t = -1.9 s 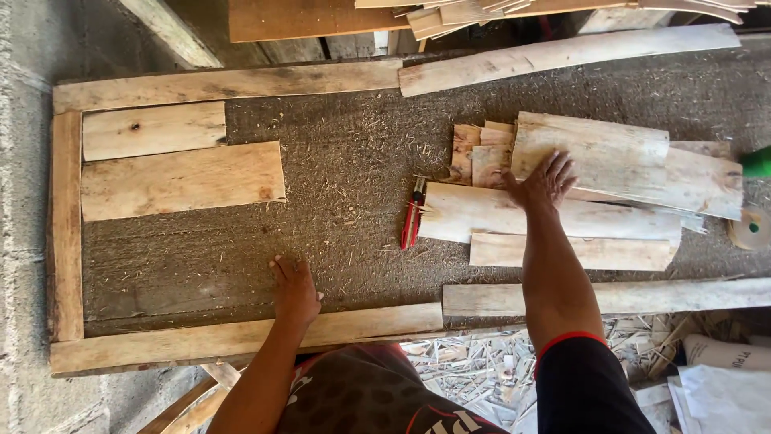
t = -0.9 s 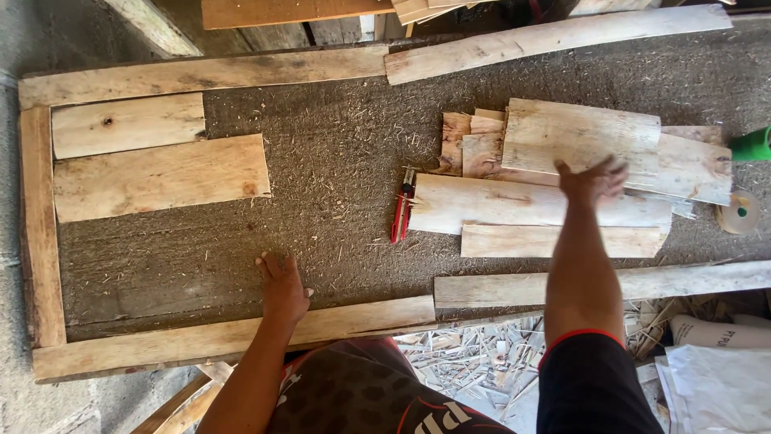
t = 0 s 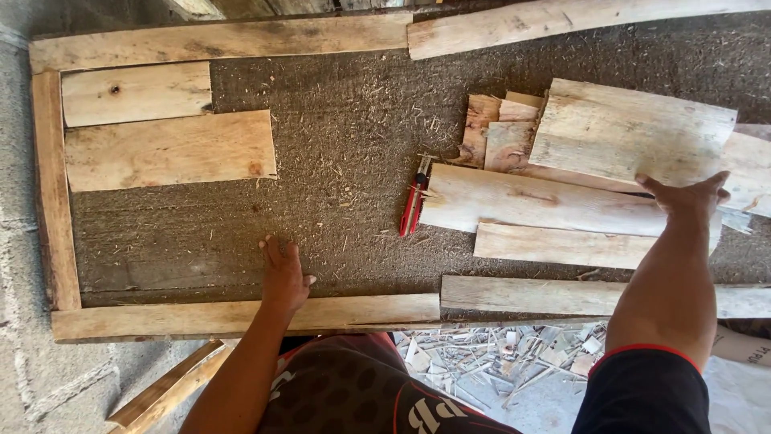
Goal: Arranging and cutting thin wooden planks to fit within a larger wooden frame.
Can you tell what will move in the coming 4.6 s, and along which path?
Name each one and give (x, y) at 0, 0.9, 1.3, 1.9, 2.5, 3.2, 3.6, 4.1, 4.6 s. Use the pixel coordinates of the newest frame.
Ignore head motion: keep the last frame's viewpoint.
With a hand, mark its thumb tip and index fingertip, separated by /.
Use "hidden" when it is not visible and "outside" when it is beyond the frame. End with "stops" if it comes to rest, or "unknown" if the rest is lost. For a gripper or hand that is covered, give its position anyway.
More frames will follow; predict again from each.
wide thin wooden plank with dark speckles: (631, 135) (651, 162) (410, 223) (259, 249) (227, 242) (219, 241) (201, 245) (168, 226) (147, 210)
left hand: (314, 278)/(291, 246) (307, 283)/(285, 252) (305, 272)/(290, 247) (196, 270)/(192, 261) (172, 262)/(171, 254) (168, 263)/(169, 256) (138, 266)/(140, 261) (105, 253)/(108, 248) (87, 238)/(88, 230)
right hand: (638, 176)/(732, 176) (723, 239)/(732, 240) (495, 261)/(502, 260) (341, 272)/(346, 262) (307, 263)/(312, 257) (301, 260)/(306, 252) (292, 260)/(300, 251) (263, 242)/(270, 235) (238, 225)/(244, 220)

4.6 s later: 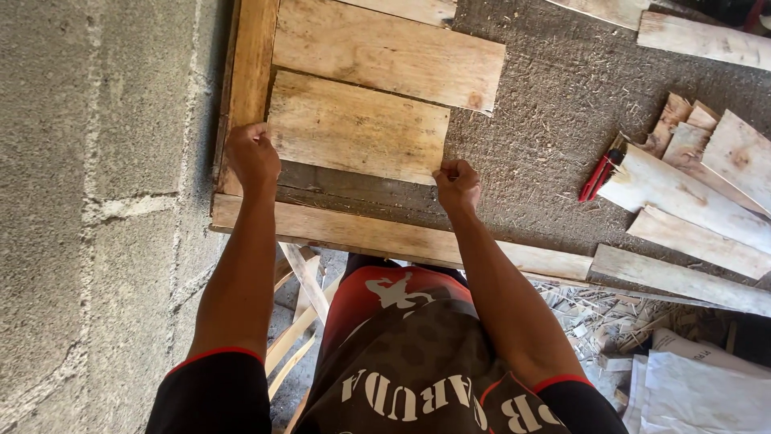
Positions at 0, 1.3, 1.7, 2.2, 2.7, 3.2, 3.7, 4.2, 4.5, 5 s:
wide thin wooden plank with dark speckles: (358, 128) (356, 155) (354, 160) (353, 165) (352, 167) (351, 166) (353, 166) (362, 160) (405, 139) (336, 118)
left hand: (262, 136)/(264, 126) (268, 168)/(265, 160) (267, 173)/(264, 165) (265, 176)/(263, 169) (269, 177)/(262, 173) (265, 174)/(263, 173) (261, 174)/(263, 170) (261, 168)/(258, 163) (349, 143)/(327, 113) (334, 162)/(320, 151)
right hand: (436, 171)/(442, 167) (440, 184)/(448, 186) (437, 187)/(447, 186) (437, 190)/(443, 190) (435, 194)/(442, 194) (436, 193)/(444, 192) (435, 193)/(442, 193) (445, 182)/(454, 178) (496, 140)/(505, 145) (494, 159)/(517, 132)

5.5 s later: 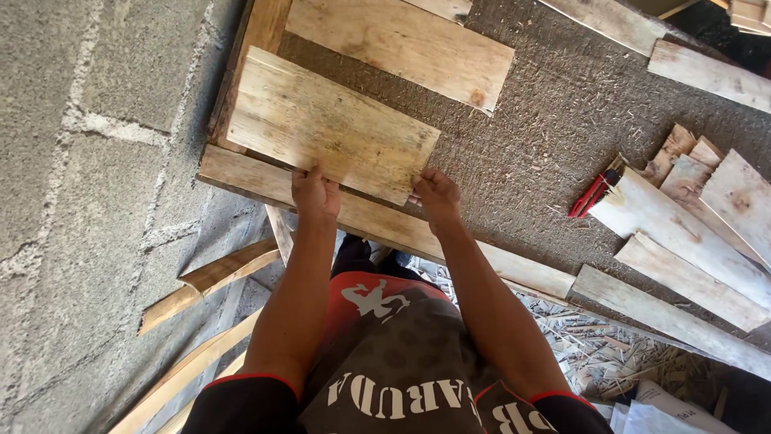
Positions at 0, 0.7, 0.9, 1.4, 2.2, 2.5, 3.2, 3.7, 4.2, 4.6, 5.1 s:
wide thin wooden plank with dark speckles: (333, 124) (344, 142) (346, 140) (345, 139) (342, 139) (342, 137) (343, 138) (334, 140) stops
left hand: (315, 161)/(307, 153) (265, 180)/(249, 160) (268, 180)/(253, 158) (272, 178)/(255, 154) (270, 176)/(255, 152) (270, 176)/(254, 151) (270, 176)/(255, 149) (271, 175)/(255, 150) (266, 176)/(241, 147) (333, 214)/(306, 183) (410, 245)/(394, 215)
right hand: (415, 177)/(415, 178) (420, 180)/(422, 182) (421, 178)/(423, 180) (421, 178)/(422, 179) (418, 180)/(425, 181) (418, 181)/(426, 181) (417, 181)/(425, 182) (433, 179)/(432, 179) (575, 219)/(580, 221) (654, 263)/(661, 263) (644, 285)/(671, 258)

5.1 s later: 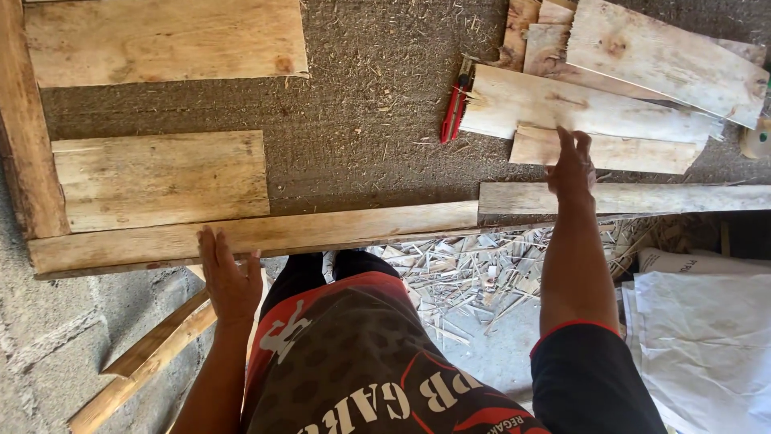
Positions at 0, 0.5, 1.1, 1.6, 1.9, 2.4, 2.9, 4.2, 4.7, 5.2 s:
narrow thin wooden strip: (605, 151) (613, 153) (613, 161) (244, 207) (186, 191) (206, 187) (223, 196) (226, 191) (227, 192) (220, 199)
left hand: (256, 251)/(219, 229) (262, 250)/(228, 228) (253, 244)/(219, 218) (210, 213)/(251, 216) (195, 213)/(197, 218) (190, 214)/(190, 212) (189, 202)/(182, 176) (206, 205)/(198, 175) (214, 209)/(198, 175) (220, 212)/(204, 184)
right hand: (550, 170)/(563, 129) (555, 161)/(575, 127) (593, 188)/(584, 181) (228, 309)/(230, 301) (196, 293)/(172, 280) (245, 278)/(246, 276) (258, 272)/(258, 269) (257, 270)/(260, 264) (260, 268)/(261, 265) (357, 200)/(360, 198)

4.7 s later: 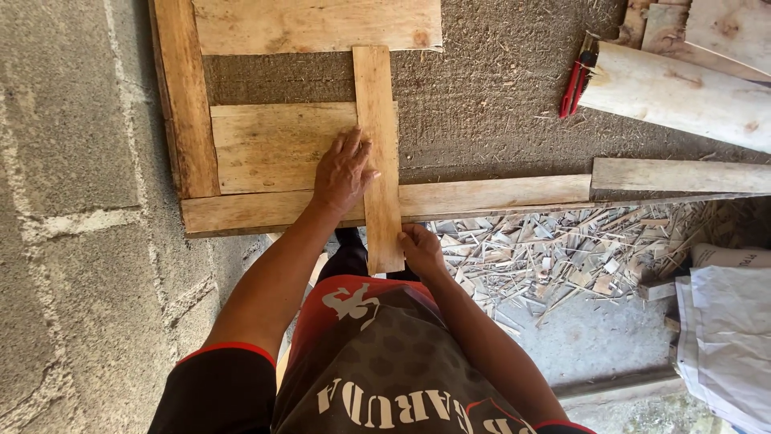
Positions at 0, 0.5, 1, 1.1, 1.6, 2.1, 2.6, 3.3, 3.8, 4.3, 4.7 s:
red utility knife: (577, 82) (577, 82) (577, 82) (581, 76) (561, 96) (416, 129) (397, 135) (396, 162) (397, 189) (397, 210) (410, 173)
left hand: (377, 172)/(367, 139) (377, 176)/(368, 149) (372, 160)/(374, 121) (371, 157)/(377, 122) (369, 158)/(377, 128) (373, 157)/(379, 124) (366, 158)/(377, 125) (366, 156)/(374, 128) (366, 162)/(375, 126) (368, 159)/(375, 127) (369, 155)/(375, 128)
right hand: (400, 234)/(396, 232) (494, 172)/(491, 171) (560, 107)/(573, 94) (562, 103)/(574, 101) (542, 120)/(563, 109) (425, 146)/(426, 115) (403, 152)/(399, 122) (400, 186)/(397, 154) (399, 217)/(401, 182) (402, 240)/(403, 205) (410, 189)/(409, 161)

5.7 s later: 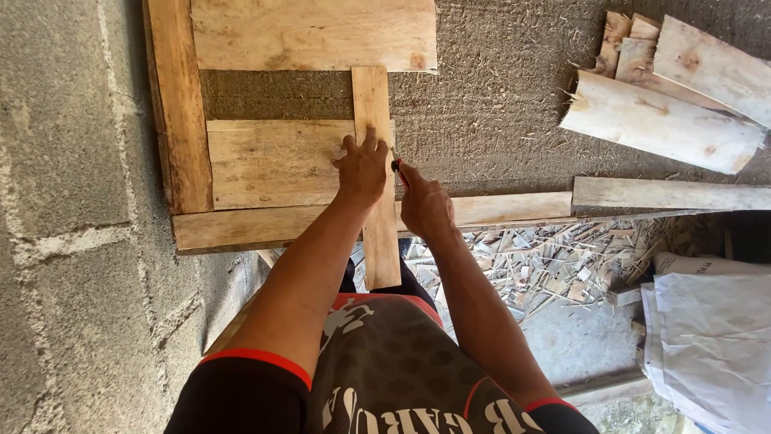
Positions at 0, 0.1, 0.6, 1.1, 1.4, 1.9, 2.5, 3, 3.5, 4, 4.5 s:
red utility knife: (400, 171) (401, 181) (402, 212) (413, 201) (405, 139) (397, 146) (401, 205) (410, 217) (407, 140) (401, 150) (405, 204)
right hand: (409, 185)/(402, 163) (409, 195)/(404, 174) (410, 235)/(408, 209) (421, 222)/(416, 195) (412, 158)/(412, 131) (406, 156)/(400, 141) (411, 222)/(404, 199) (423, 232)/(413, 209) (415, 153)/(412, 131) (410, 162)/(404, 144) (414, 224)/(409, 199)

